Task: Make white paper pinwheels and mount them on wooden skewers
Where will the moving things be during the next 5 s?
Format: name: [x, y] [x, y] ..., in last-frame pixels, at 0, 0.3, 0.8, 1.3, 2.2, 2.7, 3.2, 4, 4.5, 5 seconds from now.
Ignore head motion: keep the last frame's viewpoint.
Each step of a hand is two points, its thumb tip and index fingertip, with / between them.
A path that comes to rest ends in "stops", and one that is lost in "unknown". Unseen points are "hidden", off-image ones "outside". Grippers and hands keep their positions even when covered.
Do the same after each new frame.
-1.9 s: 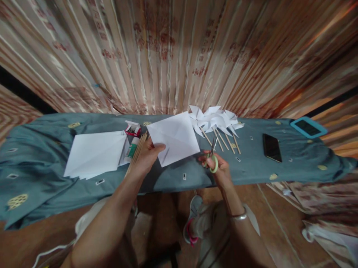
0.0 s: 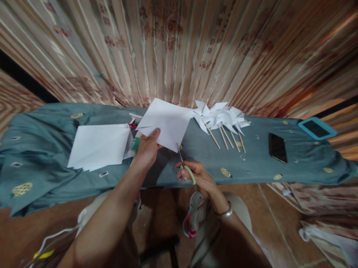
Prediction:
white square paper sheet: [167, 124] [169, 125] [168, 124] [169, 125] [167, 123] [166, 123] [166, 123] [173, 129] stops
left hand: [161, 128]/[160, 125] [161, 128]/[159, 123] [160, 127]/[158, 123] [162, 130]/[161, 124] [161, 128]/[158, 124] [162, 129]/[159, 126] [170, 137]/[164, 133] [174, 144]/[171, 136] [176, 146]/[171, 137] [177, 146]/[172, 139]

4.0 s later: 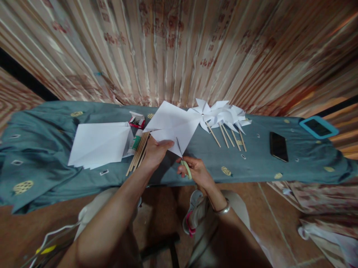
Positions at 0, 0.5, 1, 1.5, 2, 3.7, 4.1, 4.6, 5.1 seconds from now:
white square paper sheet: [173, 127] [174, 129] [175, 129] [176, 131] [176, 131] [185, 151] [195, 137] [186, 133] [165, 116]
scissors with pale green handles: [183, 159] [184, 159] [184, 158] [185, 158] [185, 158] [214, 147] [219, 146] [208, 144] [188, 160]
right hand: [175, 168]/[176, 165] [176, 167]/[177, 165] [176, 166]/[176, 164] [176, 166]/[178, 166] [176, 165]/[177, 165] [208, 150]/[205, 148] [206, 146]/[206, 143] [197, 143]/[198, 142] [186, 164]/[178, 163]

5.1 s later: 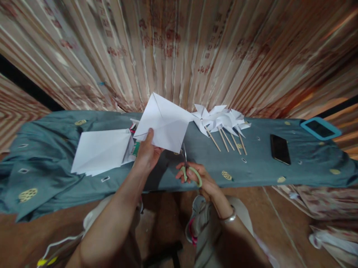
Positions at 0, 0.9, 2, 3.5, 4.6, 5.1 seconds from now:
white square paper sheet: [164, 123] [168, 126] [167, 127] [166, 127] [169, 131] [173, 134]
left hand: [152, 128]/[156, 125] [156, 131]/[158, 125] [156, 131]/[158, 126] [154, 130]/[157, 126] [159, 134]/[159, 128] [163, 136]/[165, 131]
right hand: [185, 170]/[178, 168] [180, 174]/[175, 170] [178, 176]/[175, 171] [177, 175]/[175, 172] [178, 173]/[175, 171] [178, 171]/[175, 170]

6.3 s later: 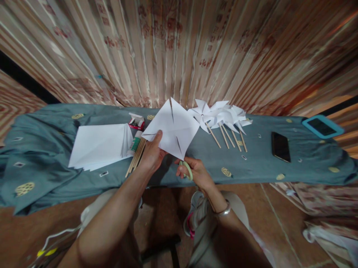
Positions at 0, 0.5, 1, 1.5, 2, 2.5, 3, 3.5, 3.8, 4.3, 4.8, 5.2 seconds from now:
white square paper sheet: [173, 130] [173, 130] [174, 130] [174, 130] [174, 130] [175, 131] [174, 130] [175, 132] [175, 132] [175, 131] [166, 128] [178, 146]
scissors with pale green handles: [183, 160] [183, 159] [184, 160] [183, 160] [183, 160] [184, 160] [184, 159] [185, 159] [185, 159] [183, 160] [187, 169] [217, 152]
left hand: [162, 131]/[165, 126] [163, 132]/[165, 126] [164, 132]/[165, 126] [164, 132]/[165, 126] [164, 133]/[165, 126] [165, 132]/[165, 126] [165, 132]/[166, 127] [166, 134]/[166, 129] [165, 132]/[165, 128] [166, 133]/[165, 127] [155, 128]/[156, 122] [166, 138]/[167, 135]
right hand: [175, 168]/[175, 167] [176, 167]/[175, 166] [177, 167]/[175, 166] [177, 167]/[175, 167] [176, 168]/[174, 165] [176, 167]/[176, 165] [175, 166]/[176, 166] [175, 166]/[178, 166] [175, 166]/[176, 165] [174, 166]/[176, 165] [186, 178]/[182, 178] [211, 156]/[206, 152]

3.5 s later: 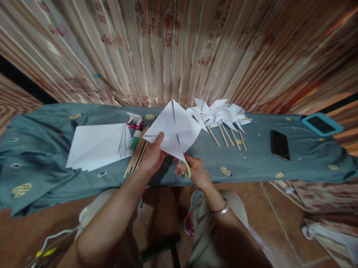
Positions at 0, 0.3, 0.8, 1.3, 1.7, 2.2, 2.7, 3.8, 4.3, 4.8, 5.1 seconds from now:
white square paper sheet: [174, 131] [173, 131] [173, 130] [165, 127] [176, 146] [183, 139] [168, 135] [163, 126] stops
scissors with pale green handles: [183, 159] [183, 159] [182, 159] [186, 168] [216, 151] [207, 149] [187, 148] [178, 165] stops
left hand: [164, 133]/[165, 128] [164, 132]/[164, 127] [164, 132]/[164, 126] [153, 127]/[155, 122] [164, 138]/[165, 134] [153, 127]/[173, 132] [158, 132]/[160, 126] [152, 124]/[155, 118] stops
right hand: [174, 166]/[177, 165] [173, 166]/[175, 165] [173, 165]/[175, 165] [184, 178]/[181, 178] [210, 155]/[205, 152] [194, 150]/[194, 147] [176, 149]/[180, 145] [172, 170]/[168, 171] stops

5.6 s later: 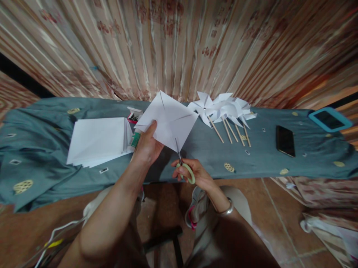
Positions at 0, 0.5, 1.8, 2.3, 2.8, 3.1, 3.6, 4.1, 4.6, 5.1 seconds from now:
white square paper sheet: [168, 121] [167, 120] [172, 125] [171, 124] [174, 126] [174, 126] stops
left hand: [156, 120]/[159, 113] [156, 120]/[158, 112] [162, 123]/[164, 118] [161, 123]/[163, 117] [165, 126]/[168, 123] [165, 126]/[168, 122] [167, 127]/[168, 121] [167, 128]/[168, 120] [168, 130]/[170, 124] [169, 130]/[171, 124]
right hand: [174, 169]/[172, 168] [174, 169]/[173, 169] [175, 167]/[175, 166] [174, 167]/[175, 166] [174, 166]/[175, 160] [174, 166]/[175, 151] [175, 165]/[175, 152] [175, 165]/[176, 153] stops

